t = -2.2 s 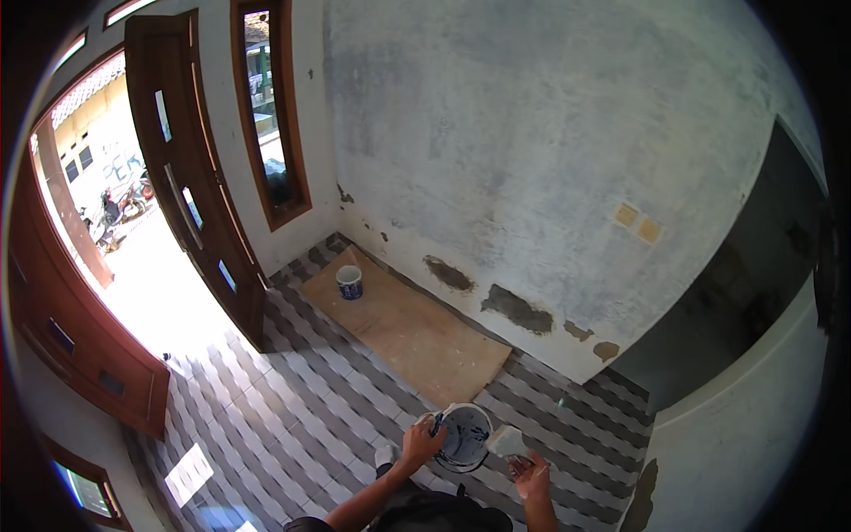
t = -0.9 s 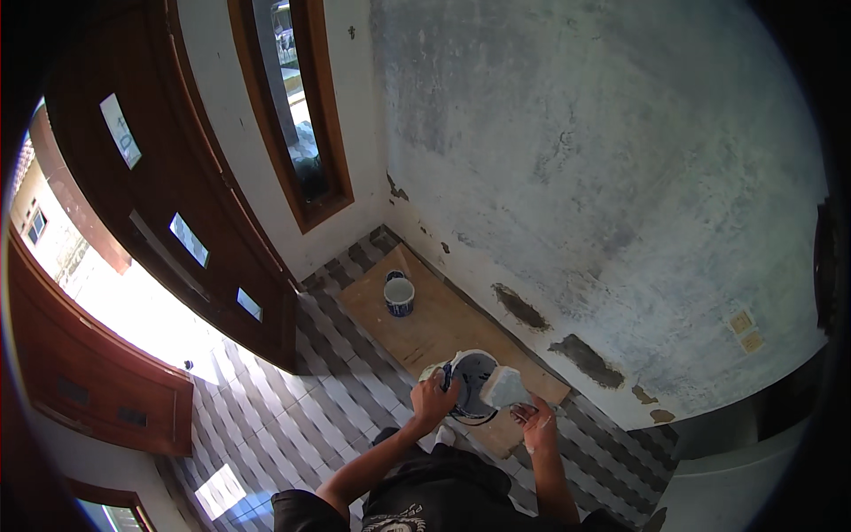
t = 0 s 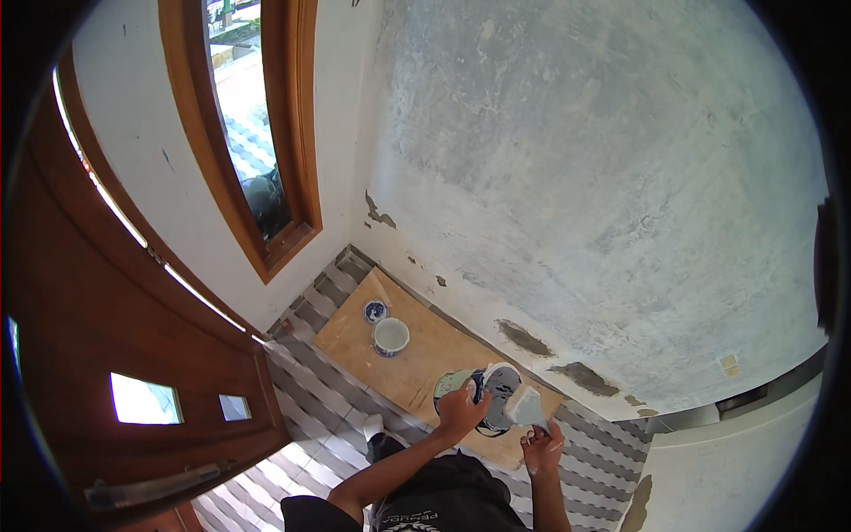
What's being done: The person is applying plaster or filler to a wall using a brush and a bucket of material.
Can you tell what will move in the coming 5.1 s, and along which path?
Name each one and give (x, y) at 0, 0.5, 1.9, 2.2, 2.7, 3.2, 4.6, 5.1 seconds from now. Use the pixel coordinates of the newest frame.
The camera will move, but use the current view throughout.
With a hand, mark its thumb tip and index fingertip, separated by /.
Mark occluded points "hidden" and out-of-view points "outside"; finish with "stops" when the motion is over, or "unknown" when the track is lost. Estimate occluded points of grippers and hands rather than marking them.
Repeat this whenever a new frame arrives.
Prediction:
white and blue paint bucket: (487, 399) (478, 370) (535, 414) (559, 424) (562, 422) (537, 417) (452, 337) (469, 319)
wide pale green paintbrush: (529, 411) (521, 398) (588, 416) (604, 433) (547, 414) (525, 408) (500, 342) (516, 319)
left hand: (486, 389)/(474, 393) (471, 358)/(459, 361) (521, 413)/(508, 418) (544, 433)/(534, 438) (553, 430)/(547, 434) (529, 425)/(522, 429) (425, 326)/(411, 325) (445, 299)/(428, 303)
right hand: (554, 421)/(546, 424) (545, 412)/(535, 406) (604, 424)/(598, 413) (615, 438)/(611, 425) (543, 419)/(547, 411) (521, 412)/(521, 410) (527, 349)/(516, 351) (537, 329)/(527, 327)

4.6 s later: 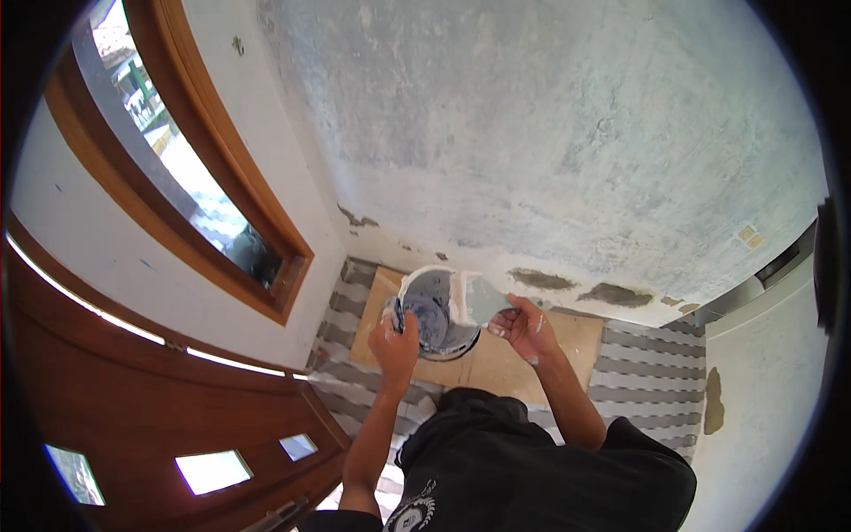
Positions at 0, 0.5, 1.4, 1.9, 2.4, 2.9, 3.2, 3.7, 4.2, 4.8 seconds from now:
white and blue paint bucket: (436, 314) (449, 290) (475, 311) (491, 310) (502, 322) (548, 327) (598, 340) (637, 350) (650, 329) (637, 315)
wide pale green paintbrush: (484, 302) (494, 274) (520, 307) (532, 321) (533, 339) (589, 351) (632, 355) (662, 361) (679, 323) (680, 294)
left hand: (406, 314)/(396, 317) (418, 281)/(405, 291) (457, 288)/(442, 291) (478, 290)/(463, 290) (489, 303)/(477, 303) (534, 313)/(521, 313) (588, 330)/(576, 330) (631, 345)/(624, 346) (644, 323)/(639, 323) (634, 307)/(630, 307)
right hand: (513, 299)/(503, 305) (519, 276)/(508, 277) (536, 313)/(526, 310) (545, 331)/(536, 329) (546, 351)/(537, 348) (602, 368)/(592, 364) (642, 367)/(635, 364) (669, 369)/(662, 367) (684, 332)/(680, 329) (684, 301)/(681, 299)

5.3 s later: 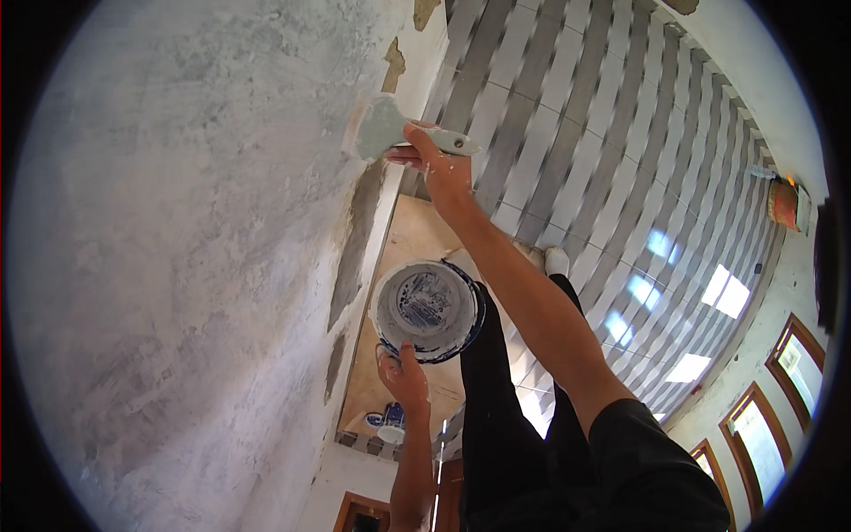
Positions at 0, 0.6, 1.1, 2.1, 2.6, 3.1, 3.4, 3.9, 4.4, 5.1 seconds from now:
white and blue paint bucket: (427, 311) (427, 314) (426, 322) (422, 330) (427, 330) (427, 332) (433, 340) (422, 344) (434, 343) (426, 351)
wide pale green paintbrush: (391, 132) (396, 115) (403, 111) (386, 101) (289, 61) (401, 78) (345, 25) (398, 55) (406, 89) (335, 169)
left hand: (404, 344)/(401, 352) (403, 349)/(401, 358) (399, 356)/(400, 363) (401, 363)/(397, 366) (404, 364)/(403, 371) (405, 368)/(406, 371) (411, 374)/(411, 377) (400, 381)/(403, 385) (409, 377)/(410, 382) (408, 384)/(412, 388)
right hand: (410, 126)/(401, 121) (416, 110)/(407, 106) (416, 102)/(411, 101) (418, 101)/(405, 100) (361, 52)/(339, 53) (413, 68)/(407, 74) (379, 13)/(369, 18) (426, 54)/(416, 52) (414, 86)/(411, 82) (365, 170)/(353, 155)

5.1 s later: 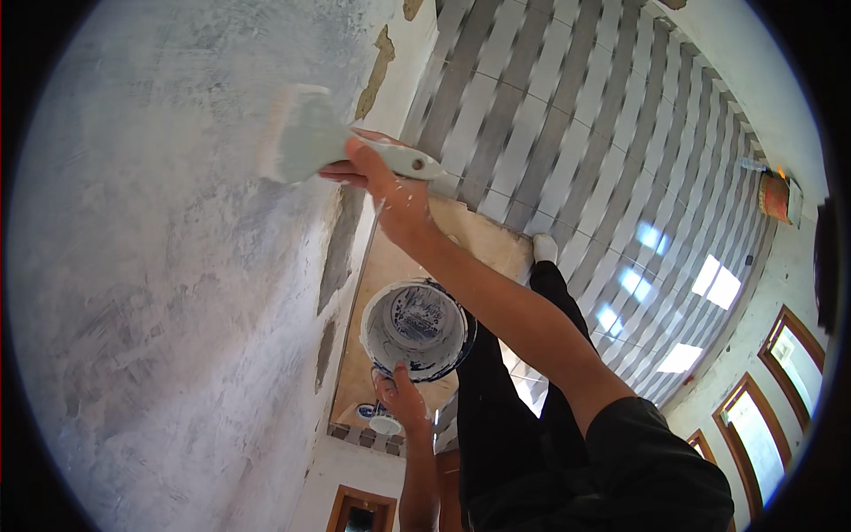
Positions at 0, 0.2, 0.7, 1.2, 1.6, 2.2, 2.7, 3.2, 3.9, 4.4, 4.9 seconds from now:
white and blue paint bucket: (415, 330) (413, 332) (410, 352) (406, 353) (403, 363) (408, 366) (410, 362) (409, 358) (408, 339) (419, 334) (542, 385)
wide pale green paintbrush: (323, 140) (367, 139) (219, 267) (360, 177) (298, 135) (290, 75) (377, 64) (380, 22) (383, 12) (425, 52) (683, 294)
left hand: (397, 363)/(401, 367) (396, 368)/(393, 364) (399, 381)/(395, 377) (390, 390)/(385, 385) (390, 397)/(396, 400) (395, 398)/(396, 399) (396, 397)/(399, 398) (396, 394)/(396, 393) (393, 375)/(386, 373) (407, 378)/(404, 373) (516, 430)/(502, 428)
right hand: (352, 140)/(340, 128) (378, 138)/(373, 131) (262, 278)/(248, 238) (366, 180)/(361, 177) (355, 140)/(331, 134) (311, 58)/(313, 62) (402, 62)/(395, 62) (418, 10)/(408, 16) (411, 10)/(403, 15) (465, 50)/(444, 54) (707, 291)/(690, 292)

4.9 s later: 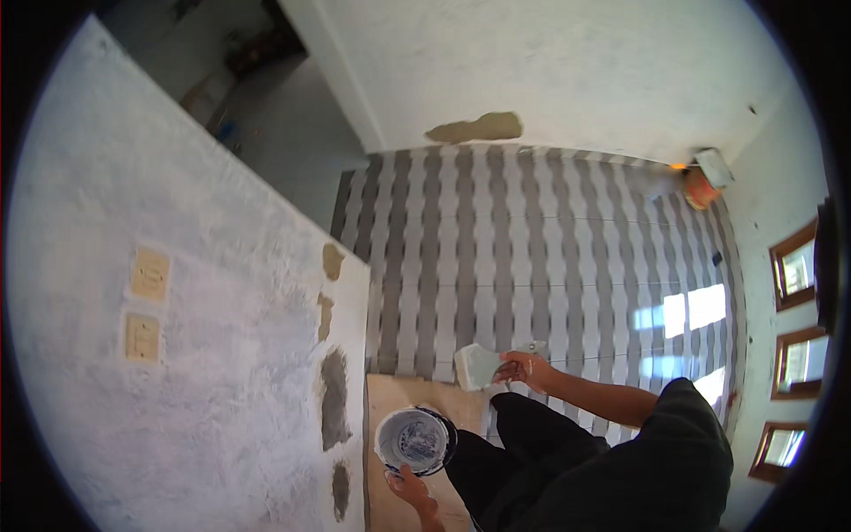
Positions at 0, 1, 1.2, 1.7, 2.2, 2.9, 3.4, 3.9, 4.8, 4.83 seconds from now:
white and blue paint bucket: (415, 442) (528, 502) (543, 509) (613, 468) (680, 443) (703, 471) (725, 483) (750, 488) (722, 460) (721, 460)
wide pale green paintbrush: (484, 366) (568, 484) (571, 492) (642, 451) (691, 411) (740, 429) (777, 420) (786, 427) (702, 460) (700, 460)
left hand: (403, 466)/(402, 471) (511, 512)/(491, 506) (522, 515)/(500, 512) (604, 489)/(586, 495) (671, 465)/(654, 474) (696, 498)/(685, 505) (724, 496)/(720, 503) (748, 496)/(743, 503) (724, 470)/(712, 481) (723, 471)/(711, 481)
right hand: (506, 354)/(498, 362) (592, 469)/(581, 474) (593, 476)/(582, 481) (659, 429)/(651, 433) (703, 390)/(698, 398) (757, 400)/(744, 414) (795, 388)/(783, 404) unknown

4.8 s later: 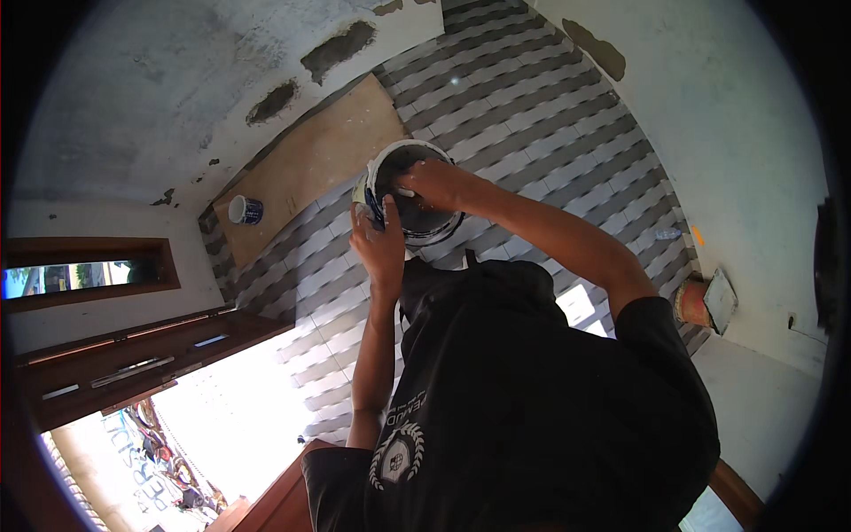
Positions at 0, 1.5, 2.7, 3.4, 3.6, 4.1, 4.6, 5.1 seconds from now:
white and blue paint bucket: (406, 193) (387, 179) (302, 164) (239, 151) (240, 133) (232, 102) (242, 82) (235, 73)
wide pale green paintbrush: (404, 192) (405, 172) (329, 143) (272, 138) (266, 120) (239, 81) (248, 63) (247, 63)
left hand: (390, 197)/(375, 211) (380, 208)/(379, 222) (284, 184)/(293, 201) (222, 164)/(229, 183) (224, 144)/(228, 162) (218, 115)/(219, 126) (227, 95)/(226, 102) (224, 82)/(221, 86)
right hand: (418, 199)/(398, 185) (391, 177)/(399, 157) (361, 124)/(365, 125) (287, 122)/(290, 133) (280, 109)/(282, 119) (254, 68)/(254, 75) (260, 56)/(260, 60) (253, 56)/(254, 60)

